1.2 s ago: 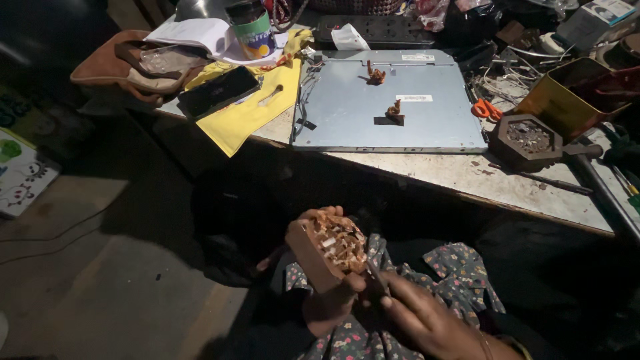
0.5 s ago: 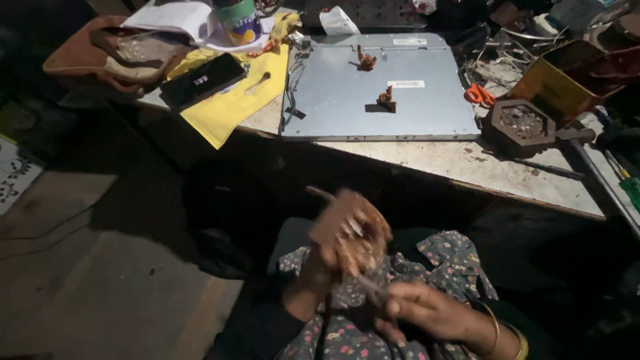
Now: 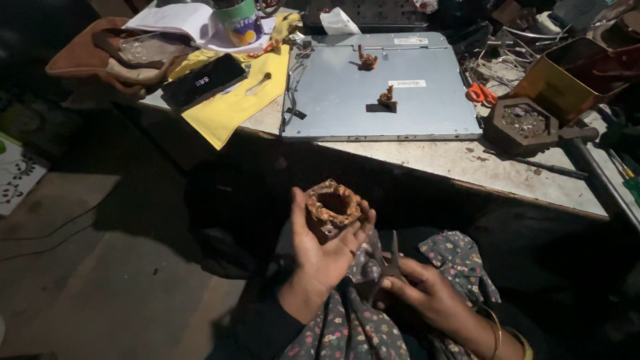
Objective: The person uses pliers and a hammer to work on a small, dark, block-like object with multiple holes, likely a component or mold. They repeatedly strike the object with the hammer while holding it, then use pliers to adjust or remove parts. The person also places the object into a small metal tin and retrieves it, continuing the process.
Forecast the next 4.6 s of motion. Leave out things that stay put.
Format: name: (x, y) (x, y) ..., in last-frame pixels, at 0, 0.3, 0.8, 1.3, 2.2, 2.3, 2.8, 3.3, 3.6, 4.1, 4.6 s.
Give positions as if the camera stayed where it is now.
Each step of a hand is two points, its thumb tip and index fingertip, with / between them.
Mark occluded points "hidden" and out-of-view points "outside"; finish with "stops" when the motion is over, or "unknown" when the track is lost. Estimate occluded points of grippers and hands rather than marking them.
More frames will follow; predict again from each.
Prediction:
square metal motor stator with copper windings: (332, 208) (353, 220) (356, 234) (359, 239) (393, 200) (397, 199) (388, 227) (415, 222) (431, 209) (379, 240) (370, 248)
metal long-nose pliers: (388, 266) (389, 261) (393, 263) (403, 266) (430, 261) (435, 264) (422, 288) (436, 263) (465, 243) (410, 273) (401, 282)
left hand: (293, 191)/(341, 196) (316, 206)/(358, 202) (320, 249)/(364, 207) (342, 256)/(368, 201) (392, 252)/(383, 200) (401, 256)/(365, 186) (410, 257)/(385, 199) (409, 265)/(382, 196) (365, 226)/(352, 173) (344, 240)/(375, 209) (332, 237)/(363, 211)
right hand: (384, 283)/(379, 277) (384, 279)/(382, 263) (385, 276)/(380, 258) (392, 285)/(384, 265) (432, 237)/(425, 258) (439, 239)/(436, 261) (421, 282)/(409, 281) (435, 257)/(425, 258) (449, 248)/(440, 234) (394, 292)/(392, 278) (388, 303)/(396, 312)

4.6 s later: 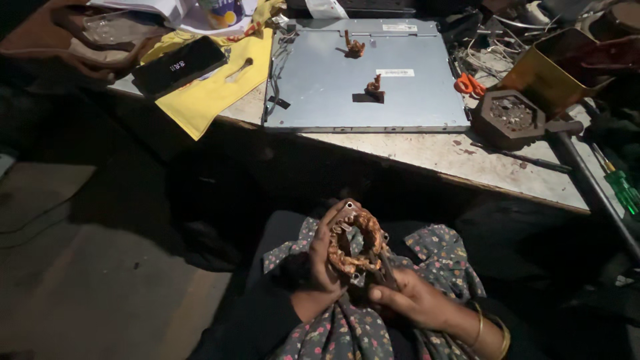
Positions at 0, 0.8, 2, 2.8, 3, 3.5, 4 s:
square metal motor stator with copper windings: (355, 240) (347, 217) (328, 202) (371, 216) (436, 190) (497, 175) (476, 183)
metal long-nose pliers: (386, 274) (380, 244) (453, 181) (445, 120) (445, 120) (437, 115) (416, 97)
left hand: (317, 230)/(349, 203) (361, 225)/(341, 190) (283, 182)/(338, 181) (352, 213)/(376, 215) (385, 206)/(403, 192) (447, 178)/(475, 150) (451, 198)/(462, 167)
right hand: (373, 294)/(381, 302) (381, 260)/(382, 245) (449, 198)/(445, 172) (392, 245)/(391, 189) (437, 215)/(455, 171) (512, 192)/(503, 179) (479, 209)/(481, 198)

